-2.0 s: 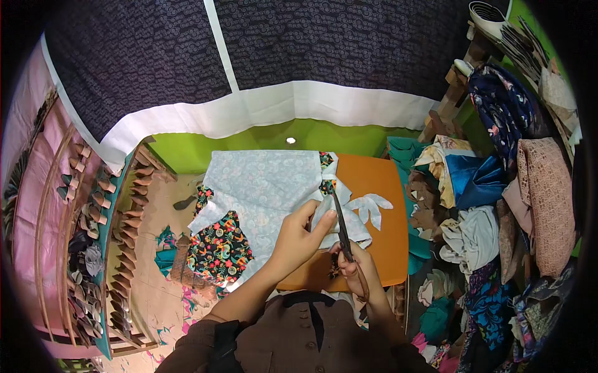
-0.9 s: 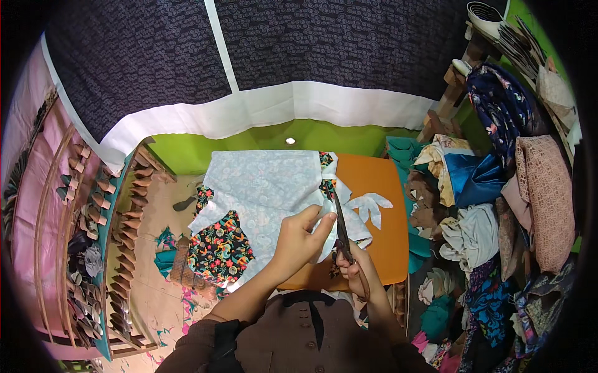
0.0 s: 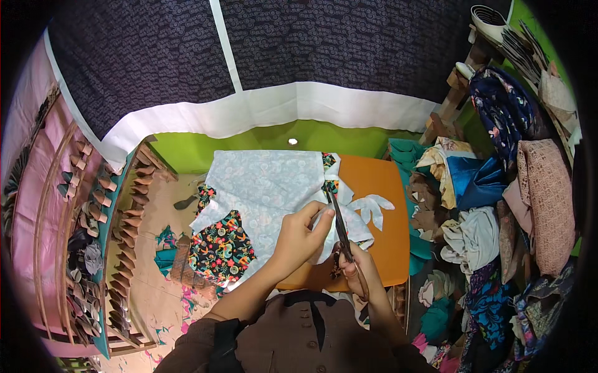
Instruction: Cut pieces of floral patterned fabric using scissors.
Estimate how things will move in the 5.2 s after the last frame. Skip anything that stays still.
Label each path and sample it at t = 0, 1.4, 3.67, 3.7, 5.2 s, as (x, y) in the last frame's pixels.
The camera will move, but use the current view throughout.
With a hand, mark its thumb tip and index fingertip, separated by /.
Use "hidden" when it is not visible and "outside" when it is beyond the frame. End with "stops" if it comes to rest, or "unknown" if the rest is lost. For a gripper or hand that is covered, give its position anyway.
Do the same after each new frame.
large metal scissors: (345, 244) (351, 231) (346, 243) stops
small leaf-shaped floral fabric piece: (327, 224) (325, 222) (313, 208) stops
left hand: (331, 213)/(327, 216) (314, 201)/(329, 201) (329, 216)/(316, 204) stops
right hand: (349, 265)/(335, 251) (340, 235)/(338, 229) (347, 258)/(333, 235) (348, 259)/(334, 237) (351, 251)/(341, 256)

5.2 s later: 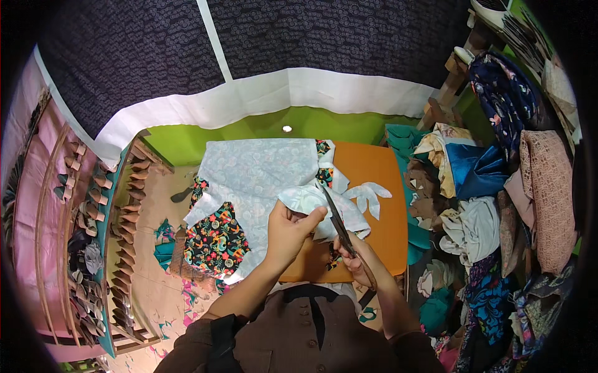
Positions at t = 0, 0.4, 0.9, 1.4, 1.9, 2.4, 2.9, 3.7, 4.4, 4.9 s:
small leaf-shaped floral fabric piece: (305, 200) (307, 202) (308, 202) (308, 201) (304, 196) (308, 198) (309, 204) (320, 195) (318, 201) (320, 203)
right hand: (344, 245)/(334, 249) (342, 238)/(336, 245) (343, 237)/(337, 244) (346, 246)/(339, 248) (353, 235)/(338, 249) (350, 234)/(337, 250) (343, 243)/(339, 249) (357, 247)/(331, 246) (351, 256)/(331, 247) (349, 251)/(330, 252)

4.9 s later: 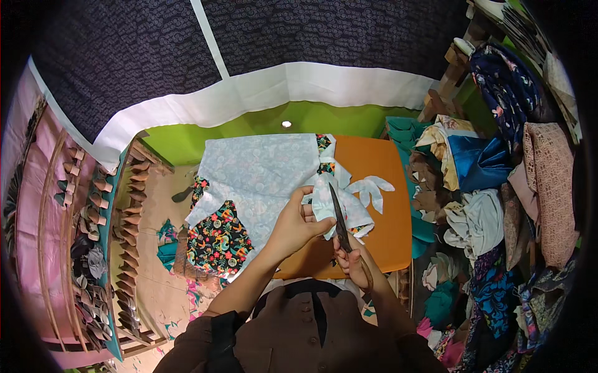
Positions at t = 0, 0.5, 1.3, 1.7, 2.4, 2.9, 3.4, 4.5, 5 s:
small leaf-shaped floral fabric piece: (323, 200) (321, 205) (326, 210) (327, 210) (326, 210) (324, 212) stops
left hand: (332, 221)/(319, 192) (333, 221)/(324, 199) (332, 213)/(313, 228) (331, 215)/(318, 227) (329, 215)/(324, 220) (325, 215)/(321, 214) (327, 216)/(325, 211) (318, 214)/(308, 217) (321, 212)/(310, 214)
right hand: (354, 248)/(334, 249) (358, 244)/(336, 248) (357, 250)/(332, 247) (355, 249)/(334, 238) (355, 250)/(335, 243) (351, 257)/(337, 238) (348, 256)/(335, 233) (352, 257)/(328, 239) (349, 258)/(328, 237)

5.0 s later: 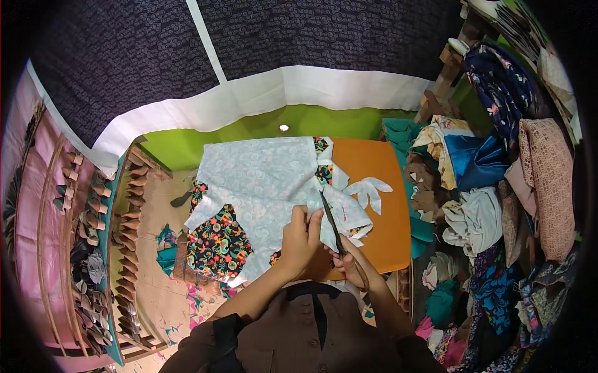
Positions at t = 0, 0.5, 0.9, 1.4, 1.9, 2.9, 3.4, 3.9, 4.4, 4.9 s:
left hand: (318, 213)/(308, 216) (318, 211)/(308, 215) (320, 213)/(309, 219) (322, 216)/(312, 221) (321, 210)/(318, 208) (321, 215)/(316, 216) (320, 208)/(313, 212) (322, 211)/(320, 212) (320, 211)/(318, 210) (324, 215)/(320, 216)
right hand: (347, 259)/(327, 238) (348, 259)/(324, 246) (349, 253)/(322, 249) (343, 253)/(321, 252) (342, 253)/(324, 247) (349, 252)/(326, 248) (345, 254)/(328, 247) (349, 253)/(324, 245) stops

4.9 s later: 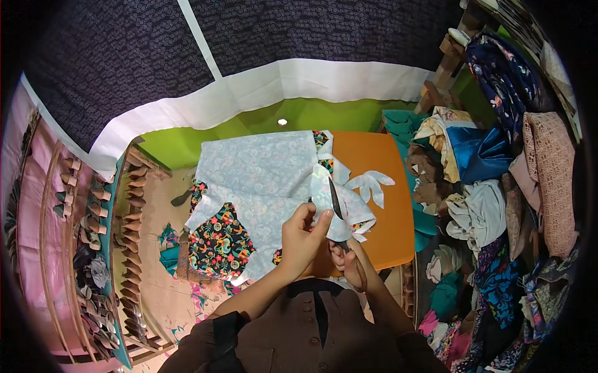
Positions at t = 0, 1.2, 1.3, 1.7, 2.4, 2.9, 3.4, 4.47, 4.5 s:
large metal scissors: (343, 240) (344, 240) (344, 240) (343, 239) (344, 241) (344, 241) (345, 243) (349, 222) (350, 222)
small leaf-shaped floral fabric piece: (326, 200) (328, 199) (327, 199) (326, 200) (327, 202) (328, 202) (328, 205) (310, 205) (311, 205)
left hand: (329, 213)/(325, 214) (332, 213)/(324, 217) (330, 211)/(323, 214) (326, 207)/(320, 213) (327, 209)/(324, 212) (328, 209)/(317, 221) (329, 212)/(318, 222) (300, 198)/(310, 191) (300, 198)/(309, 191)
right hand: (350, 251)/(329, 241) (353, 249)/(329, 243) (355, 250)/(331, 244) (356, 252)/(331, 241) (363, 258)/(330, 242) (359, 255)/(330, 245) (358, 253)/(333, 245) (343, 232)/(351, 225) (345, 232)/(354, 224)

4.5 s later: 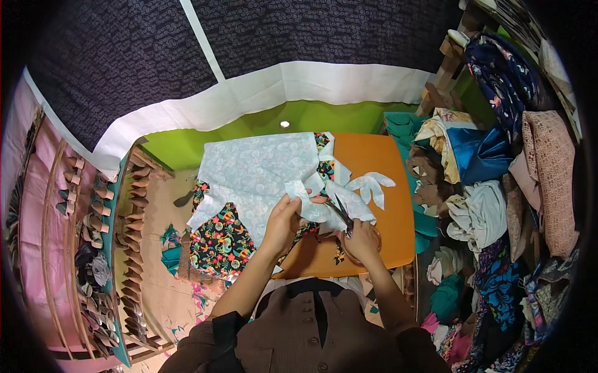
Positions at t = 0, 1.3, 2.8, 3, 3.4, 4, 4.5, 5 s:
large metal scissors: (349, 223) (352, 232) (350, 227) (348, 226) (356, 231) (394, 212) stops
small leaf-shaped floral fabric piece: (308, 204) (371, 189) stops
wide angular floral fabric scrap: (357, 206) (357, 206) (357, 206) (357, 206) (357, 206) (352, 212) (350, 213) (345, 213)
left hand: (297, 197)/(307, 191) (365, 200)/(363, 200) (306, 237)/(304, 228) (321, 236)/(322, 220) (328, 223)/(326, 209) (331, 195)/(322, 189) stops
right hand: (344, 233)/(353, 225) (382, 193)/(380, 193) (348, 247)/(352, 228) (351, 245)/(353, 230) (359, 250)/(359, 240) (390, 232)/(391, 227) (378, 230)/(380, 222) (349, 234)/(351, 230)

